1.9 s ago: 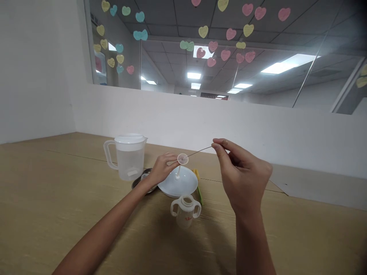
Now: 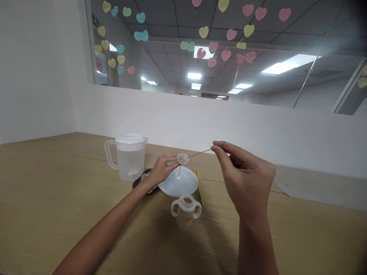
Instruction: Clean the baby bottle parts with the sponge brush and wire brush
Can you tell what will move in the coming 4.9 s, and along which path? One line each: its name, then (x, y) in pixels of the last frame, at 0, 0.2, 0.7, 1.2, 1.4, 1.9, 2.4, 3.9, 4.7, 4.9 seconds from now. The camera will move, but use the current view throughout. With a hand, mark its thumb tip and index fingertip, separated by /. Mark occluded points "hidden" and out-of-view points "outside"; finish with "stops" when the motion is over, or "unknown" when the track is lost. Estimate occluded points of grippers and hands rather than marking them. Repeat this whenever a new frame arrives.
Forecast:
thin wire brush: (199, 153) (199, 153) (199, 153) (198, 153) (196, 153) (191, 153) (182, 158) (248, 147) (202, 151) (203, 151)
right hand: (219, 150)/(214, 145) (219, 150)/(214, 145) (219, 150)/(214, 145) (215, 150)/(210, 145) (211, 148)/(206, 145) (199, 147)/(196, 145) (185, 156)/(181, 156) (303, 147)/(297, 139) (222, 143)/(214, 146) (223, 143)/(215, 146)

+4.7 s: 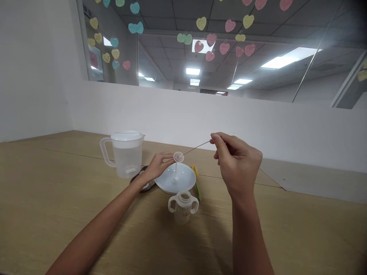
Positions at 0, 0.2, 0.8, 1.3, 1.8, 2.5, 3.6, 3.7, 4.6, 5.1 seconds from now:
bottle straw with round translucent disc: (178, 160) (178, 159) (178, 158) (179, 158) (180, 160) (179, 160) (181, 157) (181, 157) (181, 157) (174, 153)
thin wire brush: (197, 147) (198, 147) (198, 146) (189, 147) (187, 149) (182, 154) (191, 149) (192, 148) (197, 147) (242, 139)
right hand: (217, 138)/(210, 141) (218, 138)/(210, 141) (218, 139)/(211, 141) (200, 141)/(194, 143) (196, 143)/(192, 147) (186, 147)/(183, 149) (200, 142)/(196, 145) (202, 141)/(198, 144) (214, 139)/(210, 143) (291, 137)/(292, 133)

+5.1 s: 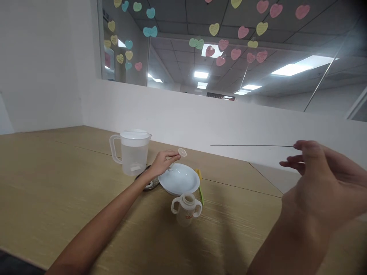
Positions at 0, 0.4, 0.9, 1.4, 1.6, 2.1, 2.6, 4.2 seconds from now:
bottle straw with round translucent disc: (181, 154) (184, 164) (180, 172) (175, 178) (174, 179) (181, 183) (185, 181) (195, 170)
thin wire brush: (253, 145) (244, 147) (237, 149) (235, 149) (234, 149) (233, 150) (231, 150) (197, 176)
left hand: (181, 156)/(182, 159) (184, 165)/(184, 169) (179, 173)/(180, 175) (172, 177)/(173, 178) (171, 179)/(171, 179) (180, 182)/(181, 182) (184, 181)/(186, 181) (196, 172)/(197, 170)
right hand: (306, 147)/(307, 143) (289, 144)/(288, 143) (279, 141)/(276, 141) (275, 142)/(272, 143) (274, 142)/(270, 143) (274, 141)/(268, 144) (269, 140)/(265, 144) (201, 172)/(204, 176)

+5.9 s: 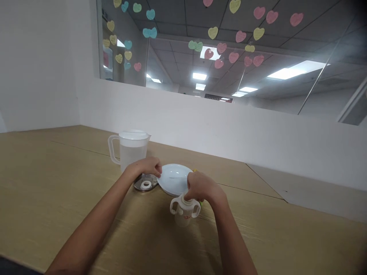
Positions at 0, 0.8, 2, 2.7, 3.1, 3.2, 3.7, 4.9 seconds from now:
left hand: (159, 177)/(160, 176) (147, 179)/(150, 171) (148, 172)/(152, 165) (151, 173)/(155, 167) (152, 179)/(152, 178) (152, 179)/(153, 178) (144, 184)/(148, 181) (153, 176)/(151, 175)
right hand: (190, 200)/(188, 191) (191, 197)/(190, 197) (185, 169)/(186, 166) (186, 171)/(185, 168) (186, 170)/(185, 168) (186, 170)/(185, 168) (187, 172)/(186, 171) (186, 174)/(185, 172)

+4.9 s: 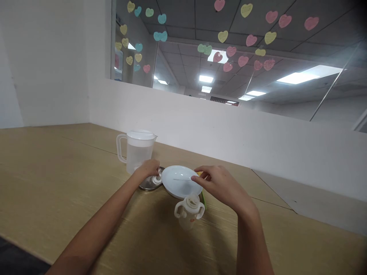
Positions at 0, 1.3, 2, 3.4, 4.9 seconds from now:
white bottle collar ring: (157, 180) (155, 176) (177, 172) (185, 164) (184, 156)
clear silicone bottle nipple: (157, 173) (155, 170) (179, 164) (185, 157) (184, 150)
left hand: (159, 176)/(156, 175) (156, 171)/(154, 171) (178, 161)/(177, 165) (185, 152)/(178, 153) (185, 146)/(182, 148)
right hand: (195, 176)/(193, 174) (195, 178)/(192, 176) (178, 170)/(175, 167) (182, 165)/(182, 155) (184, 158)/(188, 151)

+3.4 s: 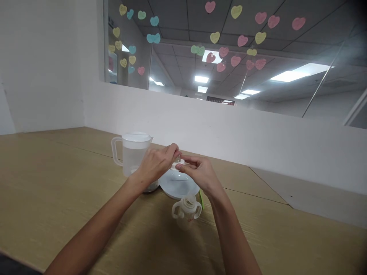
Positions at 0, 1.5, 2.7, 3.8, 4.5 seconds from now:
white bottle collar ring: (178, 165) (177, 157) (173, 158) (182, 158) (183, 158)
clear silicone bottle nipple: (178, 158) (177, 151) (171, 150) (193, 156) (194, 156)
left hand: (178, 153)/(173, 154) (178, 147)/(175, 149) (168, 143)/(169, 152) (187, 162)/(190, 137) (188, 161)/(192, 143)
right hand: (176, 166)/(176, 156) (177, 159)/(182, 151) (172, 159)/(178, 150) (187, 154)/(188, 169) (189, 155)/(188, 168)

